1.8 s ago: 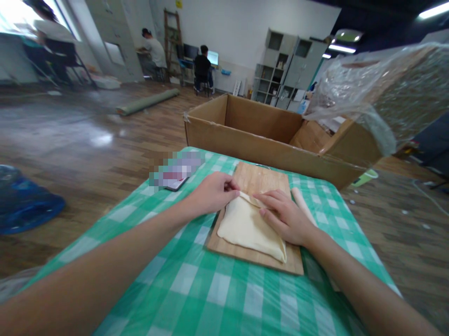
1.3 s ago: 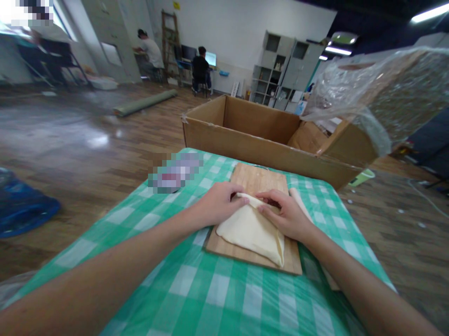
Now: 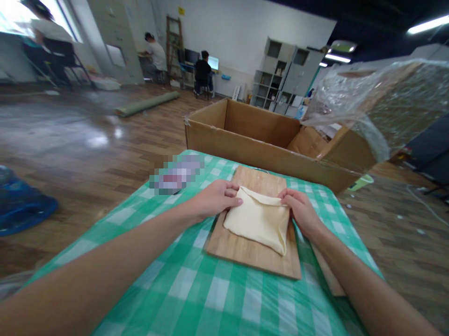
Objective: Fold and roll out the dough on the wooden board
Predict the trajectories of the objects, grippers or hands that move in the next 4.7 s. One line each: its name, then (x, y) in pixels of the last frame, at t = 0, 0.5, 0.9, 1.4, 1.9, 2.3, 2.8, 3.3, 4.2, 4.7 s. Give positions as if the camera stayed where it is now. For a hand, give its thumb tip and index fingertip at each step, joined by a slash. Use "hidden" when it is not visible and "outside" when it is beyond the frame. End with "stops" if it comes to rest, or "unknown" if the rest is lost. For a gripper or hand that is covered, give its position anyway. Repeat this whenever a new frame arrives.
square of pale dough: (257, 219) (252, 244) (256, 225) (255, 225) (256, 227) (256, 229) stops
left hand: (246, 205)/(247, 195) (260, 203)/(260, 209) (245, 197)/(248, 198) (239, 194)/(243, 194) (254, 198)/(254, 196) (250, 199)/(255, 203) (255, 202)/(259, 202) (257, 201)/(260, 200) (256, 215)/(257, 203) (252, 211)/(257, 204)
right hand: (277, 201)/(278, 203) (260, 203)/(256, 206) (273, 194)/(275, 199) (271, 197)/(270, 199) (267, 199)/(262, 195) (269, 203)/(263, 203) (268, 205)/(257, 200) (265, 203)/(256, 198) (261, 214)/(254, 201) (275, 205)/(269, 202)

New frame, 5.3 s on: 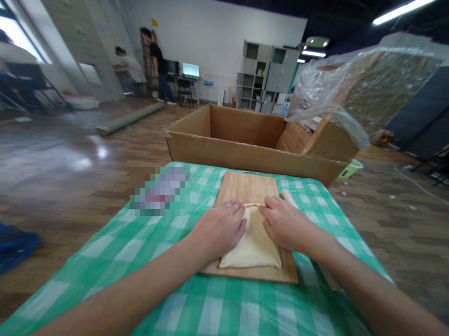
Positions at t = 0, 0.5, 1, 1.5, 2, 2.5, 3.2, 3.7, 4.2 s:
square of pale dough: (251, 238) (250, 241) (246, 242) (247, 244) (247, 243) (249, 238) (242, 236) (246, 225) (246, 227)
left hand: (245, 220)/(246, 209) (245, 222)/(246, 209) (228, 202)/(232, 205) (230, 216)/(234, 215) (234, 209)/(234, 213) (233, 212)/(235, 209) (234, 201)/(231, 198) (229, 210)/(232, 196) (226, 206)/(236, 202)
right hand: (266, 215)/(264, 221) (250, 227)/(244, 206) (246, 230)/(240, 208) (246, 231)/(238, 206) (240, 237)/(232, 211) (260, 199)/(253, 204) (260, 213)/(259, 214) (269, 194)/(272, 196) (302, 230)/(314, 239)

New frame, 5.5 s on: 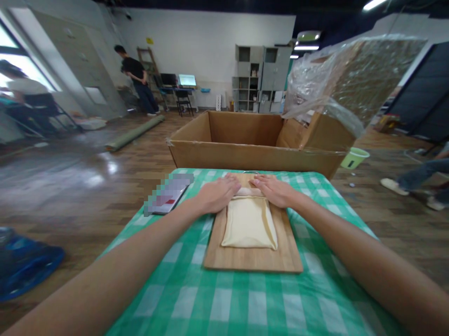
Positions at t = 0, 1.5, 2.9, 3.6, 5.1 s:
left hand: (239, 186)/(239, 183) (264, 260)/(278, 234) (238, 198)/(244, 193) (232, 200)/(243, 199) (237, 203)/(241, 192)
right hand: (254, 183)/(250, 182) (264, 196)/(266, 200) (269, 197)/(270, 198) (273, 185)/(273, 190) (267, 195)/(266, 198)

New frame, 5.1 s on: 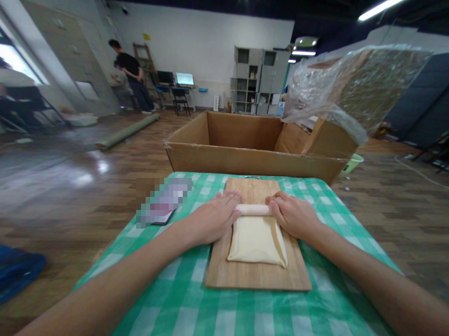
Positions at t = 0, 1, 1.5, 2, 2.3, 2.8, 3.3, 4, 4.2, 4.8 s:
square of pale dough: (257, 239) (256, 235) (253, 231) (253, 231) (253, 231) (253, 231) (253, 231) (253, 230) (253, 230) (260, 225)
wooden rolling pin: (253, 210) (270, 185) (254, 199) (255, 200) (254, 203) (254, 204) (254, 205) (272, 182) (265, 184) (270, 180)
left hand: (240, 212)/(243, 200) (244, 207)/(244, 206) (227, 185)/(233, 183) (237, 199)/(242, 195) (237, 203)/(244, 201) (237, 205)/(244, 203) (236, 207)/(244, 207) (238, 204)/(238, 204) (240, 204)/(233, 210) (252, 217)/(252, 218)
right hand: (271, 203)/(269, 206) (284, 188)/(288, 209) (277, 193)/(279, 203) (276, 195)/(279, 202) (276, 200)/(281, 207) (274, 201)/(279, 205) (273, 200)/(280, 205) (285, 181)/(282, 199) (278, 184)/(279, 202) (269, 201)/(281, 206)

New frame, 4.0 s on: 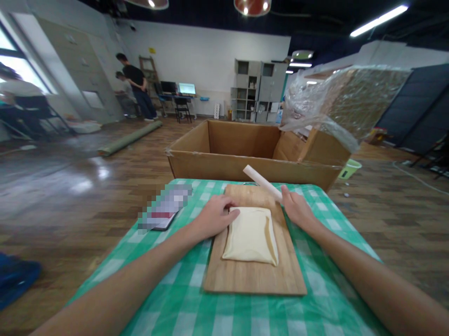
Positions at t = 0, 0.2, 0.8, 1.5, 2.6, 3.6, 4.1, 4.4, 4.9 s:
wooden rolling pin: (269, 189) (263, 191) (267, 187) (263, 186) (251, 208) (251, 216) (253, 219) (253, 219) (276, 184)
left hand: (237, 210)/(236, 210) (238, 210)/(232, 216) (249, 222)/(250, 224) (244, 212)/(248, 210) (235, 208)/(239, 206) (231, 222)/(236, 220) (229, 227)/(231, 233) (235, 224)/(237, 223) (230, 207)/(230, 209)
right hand: (282, 187)/(280, 206) (275, 191)/(277, 208) (266, 207)/(278, 212) (269, 194)/(277, 209) (266, 211)/(264, 209) (270, 218)/(258, 211) (276, 225)/(261, 218) (270, 223)/(263, 216) (279, 200)/(282, 201)

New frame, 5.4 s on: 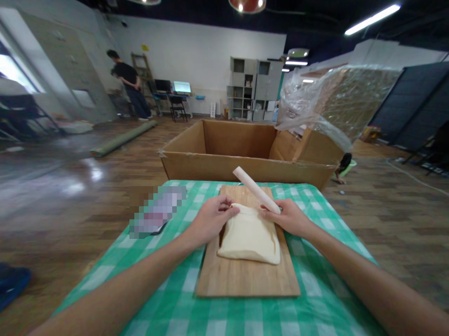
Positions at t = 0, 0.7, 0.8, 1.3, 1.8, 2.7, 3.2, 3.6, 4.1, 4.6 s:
square of pale dough: (250, 234) (244, 241) (246, 243) (246, 245) (246, 245) (246, 245) (246, 245) (248, 245) (250, 248) (256, 256)
wooden rolling pin: (260, 194) (265, 189) (267, 186) (244, 203) (242, 208) (242, 216) (243, 207) (251, 199) (254, 199) (253, 195)
left hand: (242, 208)/(236, 210) (241, 212)/(249, 210) (241, 212)/(247, 202) (220, 192)/(228, 192) (227, 209)/(230, 210) (226, 219)/(233, 217) (226, 231)/(224, 197) (233, 230)/(217, 217) (234, 232)/(231, 224) (246, 226)/(240, 216)
right hand: (262, 215)/(266, 218) (267, 204)/(275, 217) (271, 198)/(276, 211) (256, 208)/(256, 203) (257, 212)/(251, 205) (263, 222)/(252, 219) (256, 214)/(258, 213) (252, 211)/(258, 214) (257, 221)/(269, 221) (250, 218)/(259, 219)

